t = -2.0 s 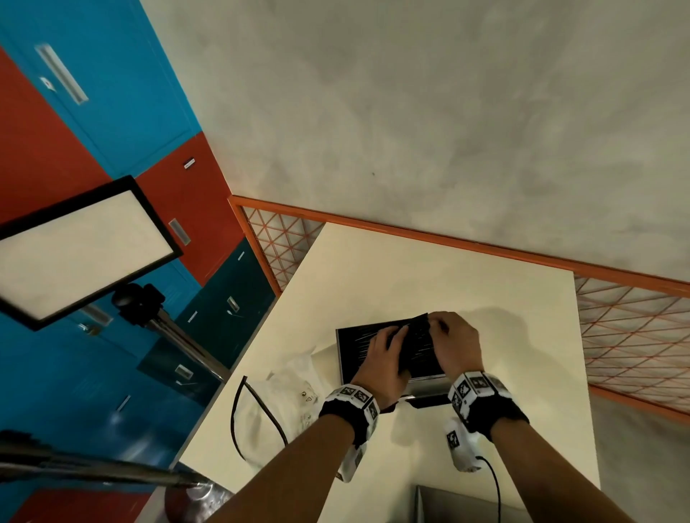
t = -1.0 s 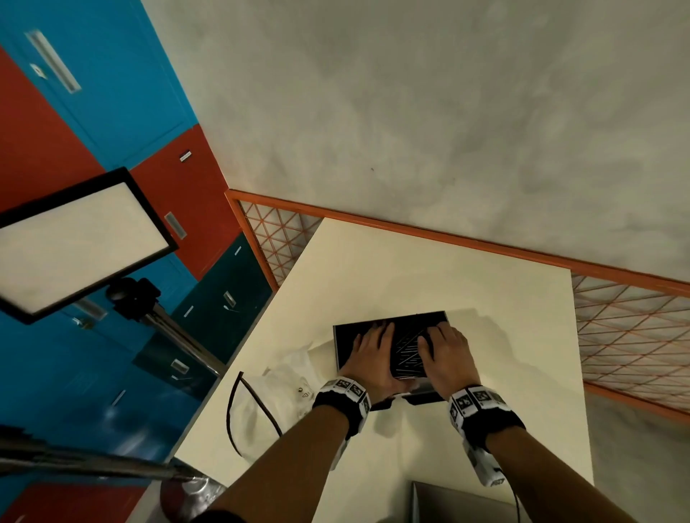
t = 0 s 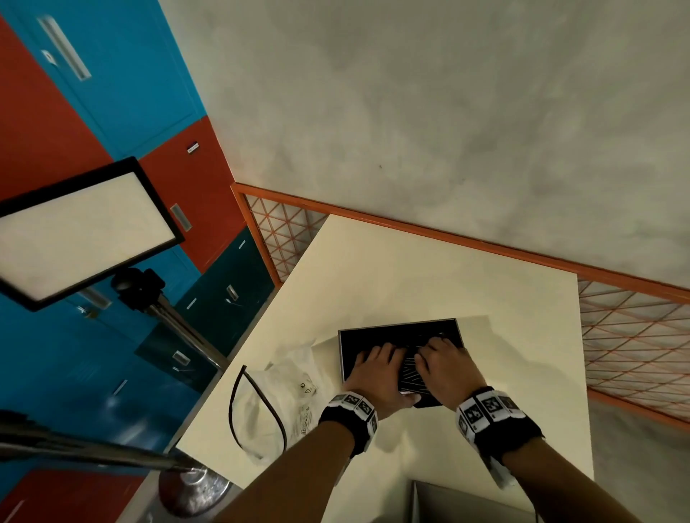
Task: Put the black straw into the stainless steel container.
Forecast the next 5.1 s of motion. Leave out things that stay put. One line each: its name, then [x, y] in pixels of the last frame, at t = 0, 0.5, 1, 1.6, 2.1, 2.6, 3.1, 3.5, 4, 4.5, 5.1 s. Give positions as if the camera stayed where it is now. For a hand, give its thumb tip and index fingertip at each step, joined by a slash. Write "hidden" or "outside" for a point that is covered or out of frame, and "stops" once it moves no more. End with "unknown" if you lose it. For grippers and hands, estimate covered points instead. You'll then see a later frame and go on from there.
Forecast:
bunch of black straws: [403, 360] [405, 374] [405, 373] [404, 369] [403, 349] [403, 347] [401, 353] [404, 371] [406, 376] [404, 372] [402, 351]
left hand: [418, 397]/[405, 351] [418, 406]/[403, 367] [417, 405]/[403, 357] [418, 402]/[399, 338] [421, 380]/[401, 329] [421, 378]/[398, 331] [413, 391]/[400, 351] [413, 406]/[395, 371] [413, 408]/[395, 377] [416, 407]/[401, 359] [418, 388]/[397, 337]
right hand: [417, 354]/[421, 362] [408, 355]/[414, 335] [407, 358]/[412, 350] [423, 354]/[418, 351] [432, 346]/[404, 337] [444, 311]/[441, 324] [414, 342]/[416, 343] [402, 352]/[392, 344] [401, 353]/[396, 336] [408, 352]/[407, 355] [414, 328]/[421, 350]

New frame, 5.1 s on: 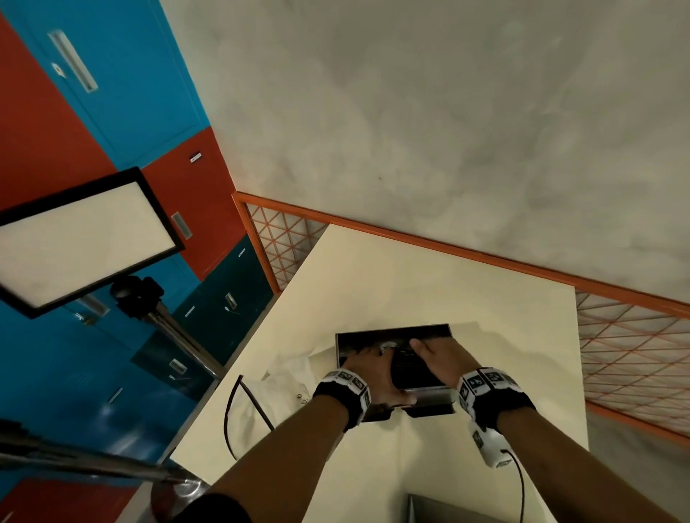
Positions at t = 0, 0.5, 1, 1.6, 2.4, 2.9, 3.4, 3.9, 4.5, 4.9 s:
stainless steel container: [396, 372] [396, 371] [396, 371] [401, 379] [404, 396] [405, 399] [403, 391] [399, 372] stops
bunch of black straws: [399, 362] [399, 359] [397, 358] [402, 382] [410, 423] [411, 426] [409, 409] [401, 360] stops
single black straw: hidden hidden hidden hidden [375, 350] [379, 349] [351, 318] [406, 316] hidden hidden
left hand: [415, 400]/[395, 348] [415, 383]/[394, 344] [410, 374]/[411, 344] [409, 417]/[401, 363] [403, 464]/[403, 401] [402, 462]/[405, 403] [400, 444]/[406, 385] [408, 399]/[397, 350] [397, 374]/[391, 340] [390, 383]/[394, 342]
right hand: [411, 340]/[418, 361] [426, 345]/[419, 343] [427, 349]/[426, 342] [407, 378]/[411, 380] [392, 347]/[394, 353] [390, 351]/[396, 358] [367, 326]/[366, 331] [430, 315]/[413, 312] [432, 333]/[419, 331] [455, 349]/[441, 347]

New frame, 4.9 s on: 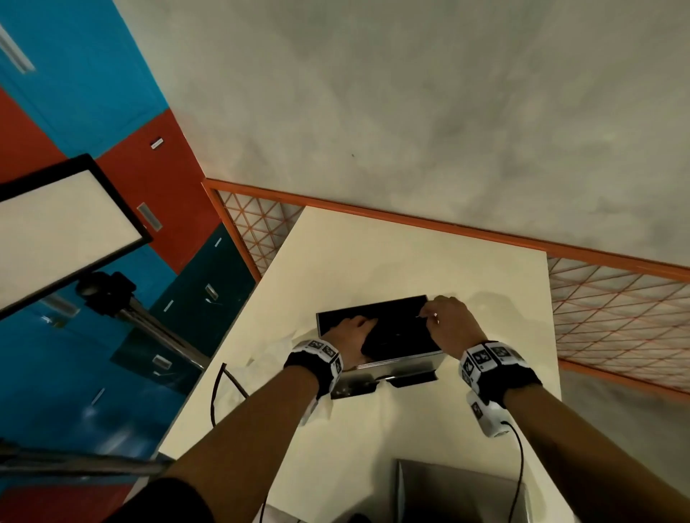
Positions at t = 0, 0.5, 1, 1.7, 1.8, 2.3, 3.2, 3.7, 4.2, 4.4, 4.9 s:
bunch of black straws: [382, 332] [382, 333] [380, 333] [384, 346] [385, 351] [385, 355] [382, 341] [383, 336] stops
left hand: [373, 357]/[375, 317] [368, 340]/[383, 312] [382, 357]/[368, 316] [387, 388]/[376, 330] [386, 392]/[377, 334] [384, 394]/[378, 340] [391, 376]/[378, 319] [392, 360]/[384, 324] [382, 346]/[384, 319] [379, 345]/[383, 317] [358, 349]/[367, 313]
right hand: [433, 319]/[420, 318] [384, 360]/[394, 372] [399, 339]/[408, 352] [388, 369]/[405, 376] [390, 371]/[408, 379] [378, 387]/[400, 376] [402, 380]/[401, 361] [418, 349]/[401, 338] [402, 311]/[407, 311] [417, 293]/[410, 309] [426, 303]/[418, 303]

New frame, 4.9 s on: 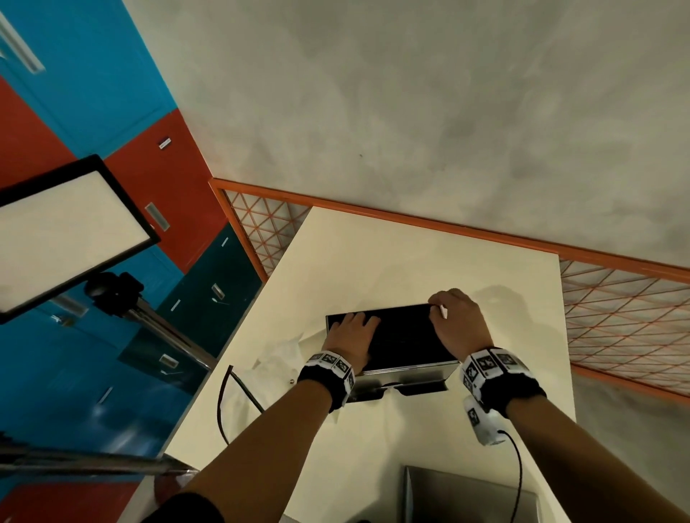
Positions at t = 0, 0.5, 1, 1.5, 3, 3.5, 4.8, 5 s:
stainless steel container: [390, 352] [390, 351] [391, 351] [394, 358] [393, 362] [392, 358] [390, 367] [390, 367]
bunch of black straws: [392, 339] [391, 340] [391, 342] [395, 355] [393, 358] [392, 343] [390, 353] [390, 353]
left hand: [366, 353]/[375, 317] [374, 355]/[386, 330] [385, 389]/[380, 377] [378, 398]/[381, 376] [378, 402]/[377, 378] [385, 383]/[377, 372] [377, 368]/[376, 342] [393, 370]/[378, 345]
right hand: [436, 308]/[429, 308] [387, 391]/[398, 376] [384, 399]/[392, 386] [389, 419]/[390, 394] [390, 390]/[402, 401] [382, 369]/[396, 378] [424, 322]/[420, 330] [418, 330]/[414, 331]

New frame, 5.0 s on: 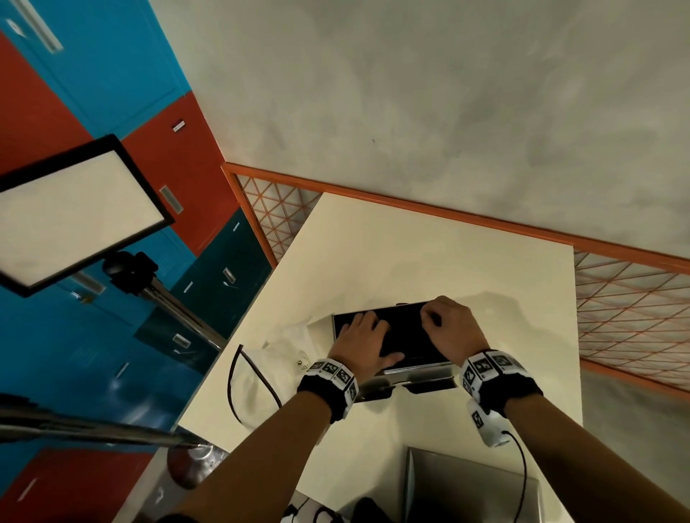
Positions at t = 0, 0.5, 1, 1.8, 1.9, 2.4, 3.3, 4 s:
bunch of black straws: [397, 338] [395, 334] [396, 338] [399, 351] [398, 352] [398, 355] [400, 365] [400, 363]
left hand: [400, 354]/[385, 329] [410, 373]/[387, 315] [408, 375]/[391, 341] [410, 389]/[390, 344] [411, 388]/[390, 343] [410, 387]/[389, 344] [412, 399]/[389, 355] [414, 396]/[387, 337]
right hand: [426, 315]/[422, 317] [397, 330]/[400, 335] [392, 337]/[391, 330] [390, 347]/[385, 331] [390, 344]/[385, 329] [390, 341]/[389, 332] [391, 351]/[383, 331] [387, 354]/[389, 335]

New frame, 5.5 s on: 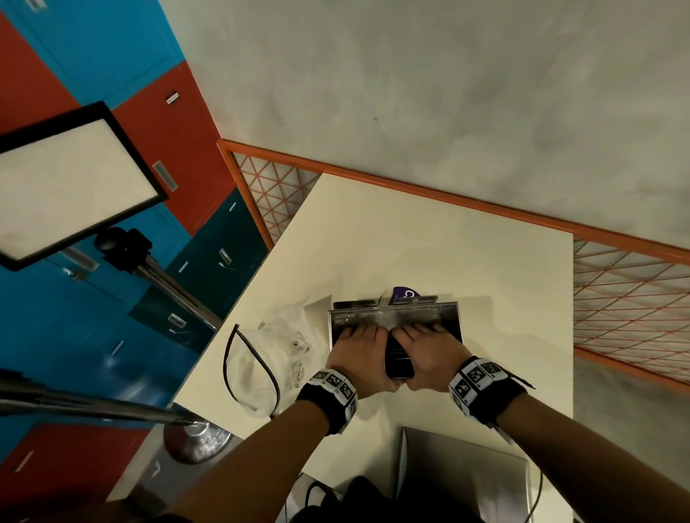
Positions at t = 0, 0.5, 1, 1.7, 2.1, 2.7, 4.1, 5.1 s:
bunch of black straws: [396, 352] [397, 356] [396, 342] [396, 337] stops
left hand: [404, 381]/[382, 341] [405, 386]/[382, 345] [405, 379]/[381, 346] [403, 376]/[382, 348] [406, 374]/[386, 337] [403, 371]/[387, 338] [404, 378]/[390, 342] [390, 372]/[384, 348]
right hand: [406, 384]/[394, 338] [408, 388]/[399, 348] [410, 383]/[404, 348] [406, 376]/[398, 343] [409, 376]/[399, 344] [405, 372]/[396, 338] [412, 383]/[403, 354] [409, 379]/[405, 339]

